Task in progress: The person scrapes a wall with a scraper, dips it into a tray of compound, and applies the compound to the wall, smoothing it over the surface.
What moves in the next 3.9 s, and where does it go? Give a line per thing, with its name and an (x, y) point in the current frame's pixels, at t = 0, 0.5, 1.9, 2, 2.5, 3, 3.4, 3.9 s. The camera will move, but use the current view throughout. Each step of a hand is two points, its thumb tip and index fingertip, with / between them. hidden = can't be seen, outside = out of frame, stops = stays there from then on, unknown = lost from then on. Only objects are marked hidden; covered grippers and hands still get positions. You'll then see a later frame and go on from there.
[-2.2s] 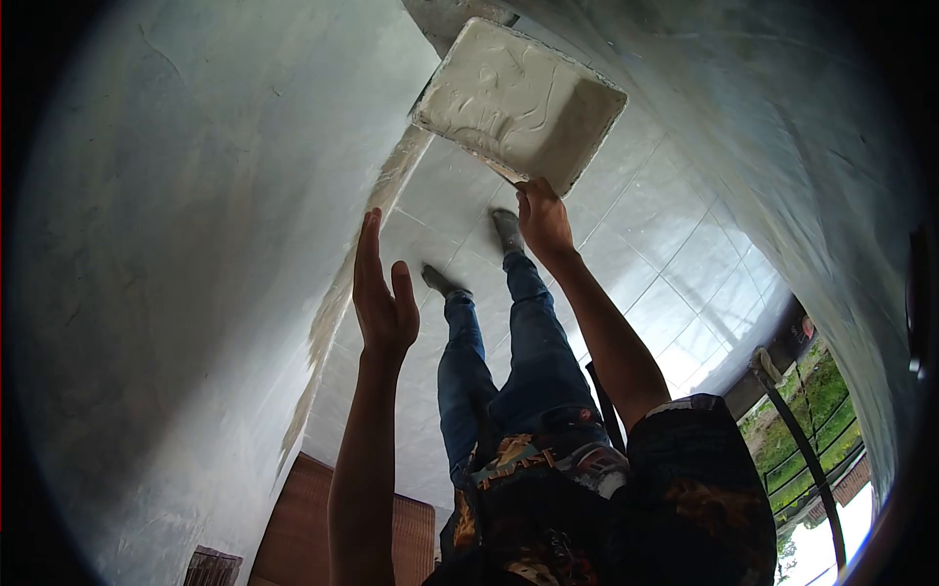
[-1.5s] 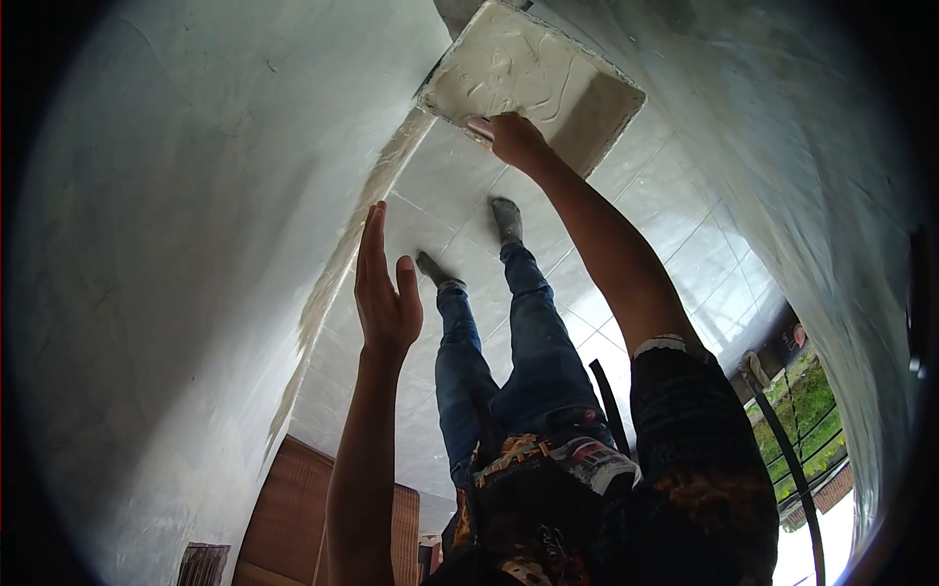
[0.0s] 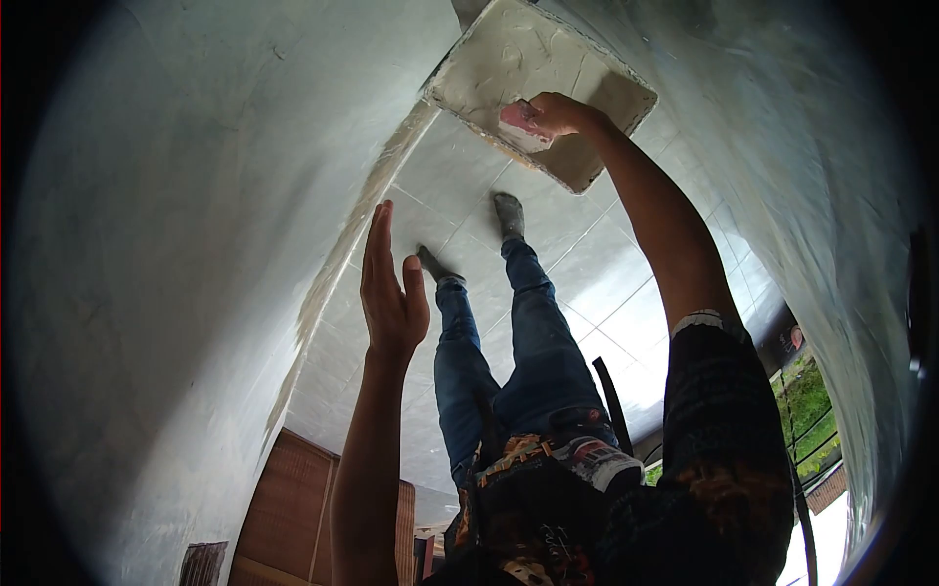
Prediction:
pink plastic scraper: (522, 125) (554, 118) hidden hidden hidden hidden hidden hidden
right hand: (529, 126)/(529, 123) (582, 118)/(560, 111) unknown

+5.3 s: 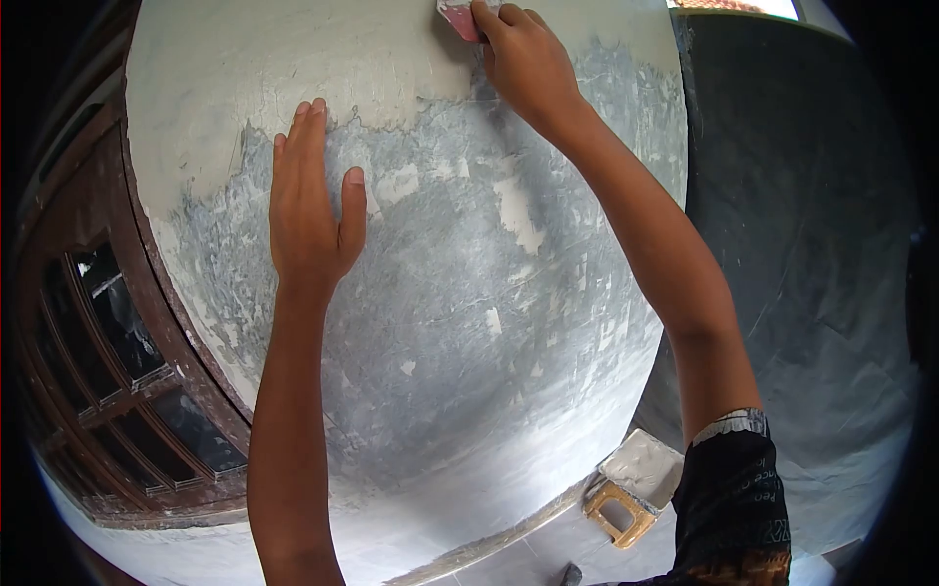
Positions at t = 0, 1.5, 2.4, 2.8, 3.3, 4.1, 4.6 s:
pink plastic scraper: (464, 16) (455, 40) (429, 131) (433, 42) (419, 23) (457, 76) (457, 95)
right hand: (491, 46)/(483, 17) (478, 87)/(461, 46) (463, 142)/(441, 101) (464, 72)/(445, 39) (455, 50)/(435, 20) (492, 111)/(470, 73) (491, 132)/(470, 91)

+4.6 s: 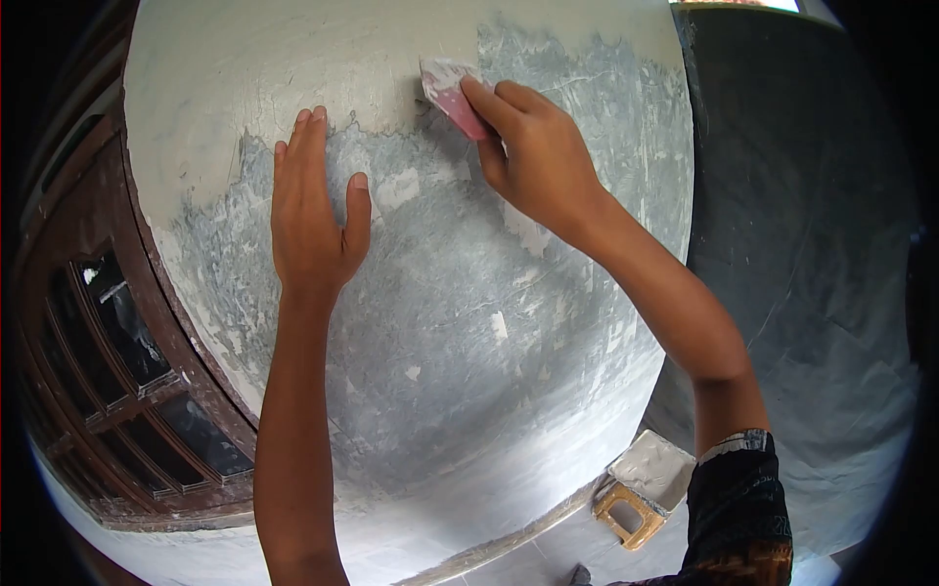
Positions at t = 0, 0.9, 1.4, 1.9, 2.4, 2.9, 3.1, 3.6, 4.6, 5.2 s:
pink plastic scraper: (455, 97) (425, 146) (465, 97) (457, 109) (461, 99) (441, 101) (419, 94) (422, 108) (445, 177) (458, 88)
right hand: (491, 134)/(468, 92) (464, 154)/(450, 126) (491, 126)/(473, 88) (486, 137)/(469, 100) (486, 128)/(472, 88) (468, 128)/(452, 90) (458, 135)/(443, 99) (461, 147)/(442, 104) (487, 200)/(461, 150) (492, 132)/(477, 90)

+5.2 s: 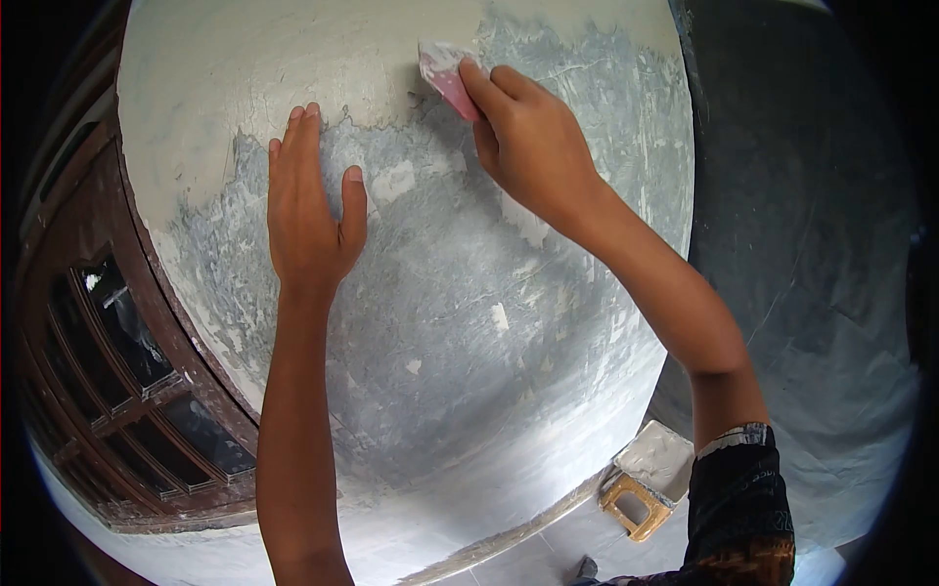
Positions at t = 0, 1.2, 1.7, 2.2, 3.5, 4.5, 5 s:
pink plastic scraper: (449, 79) (412, 22) (436, 11) (416, 36) (403, 167) (455, 147) (455, 143)
right hand: (485, 121)/(469, 80) (452, 60)/(437, 32) (466, 49)/(446, 21) (450, 76)/(435, 42) (447, 190)/(419, 147) (495, 176)/(473, 132) (495, 157)/(479, 120)

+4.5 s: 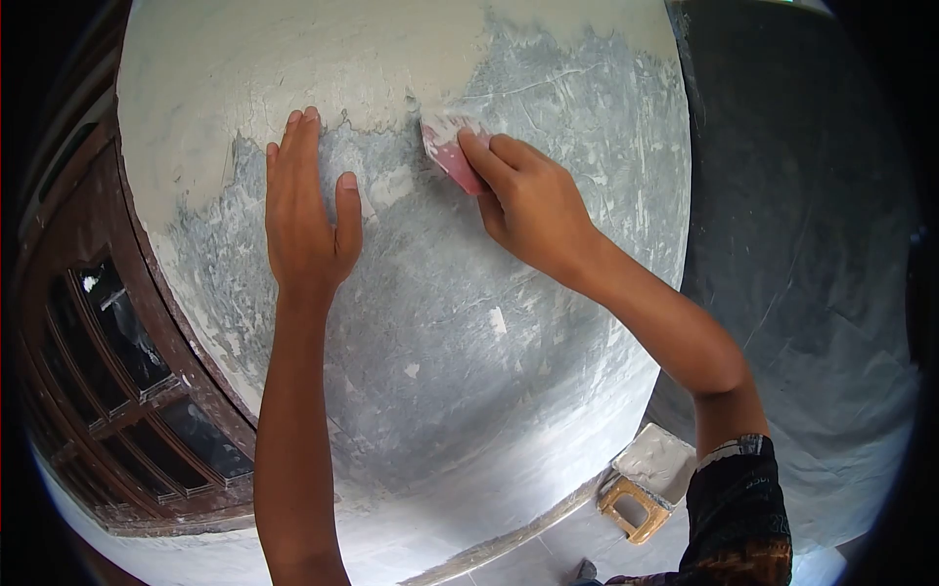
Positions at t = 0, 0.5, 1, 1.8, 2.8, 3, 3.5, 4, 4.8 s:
pink plastic scraper: (453, 151) (453, 147) (461, 187) (476, 59) (602, 295) (646, 324) (683, 385) (668, 450) (631, 461)
left hand: (336, 170)/(314, 112) (340, 171)/(318, 112) (340, 171)/(317, 113) (338, 170)/(319, 112) (361, 193)/(338, 136) (511, 258)/(484, 202) (652, 361)/(647, 338) (651, 426)/(643, 414) unknown
right hand: (493, 180)/(471, 137) (493, 161)/(478, 124) (498, 203)/(473, 155) (505, 95)/(489, 55) (607, 315)/(602, 323) (650, 334)/(640, 342) (686, 390)/(681, 392) (670, 450)/(672, 453) (635, 462)/(636, 458)

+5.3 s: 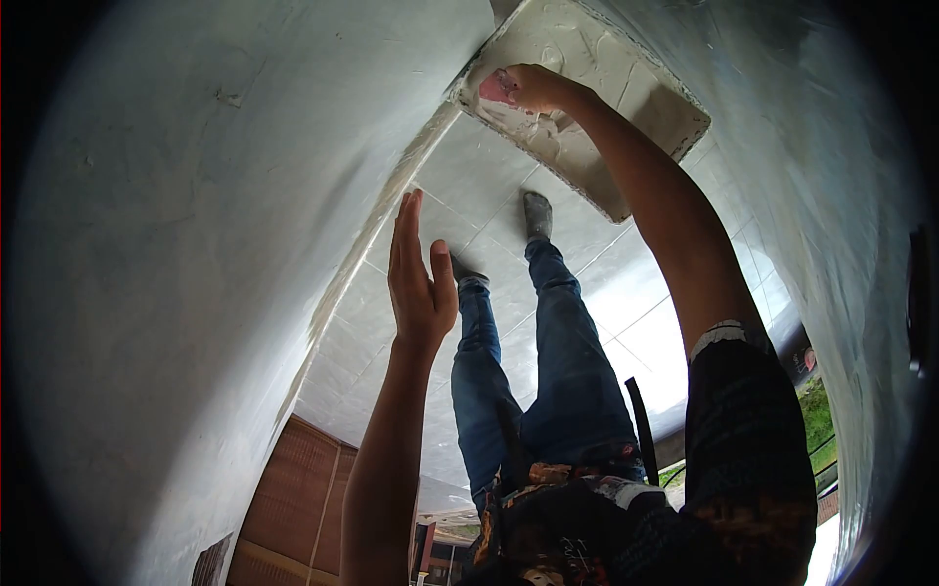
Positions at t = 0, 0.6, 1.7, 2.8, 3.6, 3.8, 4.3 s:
pink plastic scraper: (499, 89) (519, 104) (634, 181) hidden hidden hidden hidden
right hand: (517, 98)/(507, 86) (533, 109)/(530, 94) (681, 187)/(632, 145) unknown

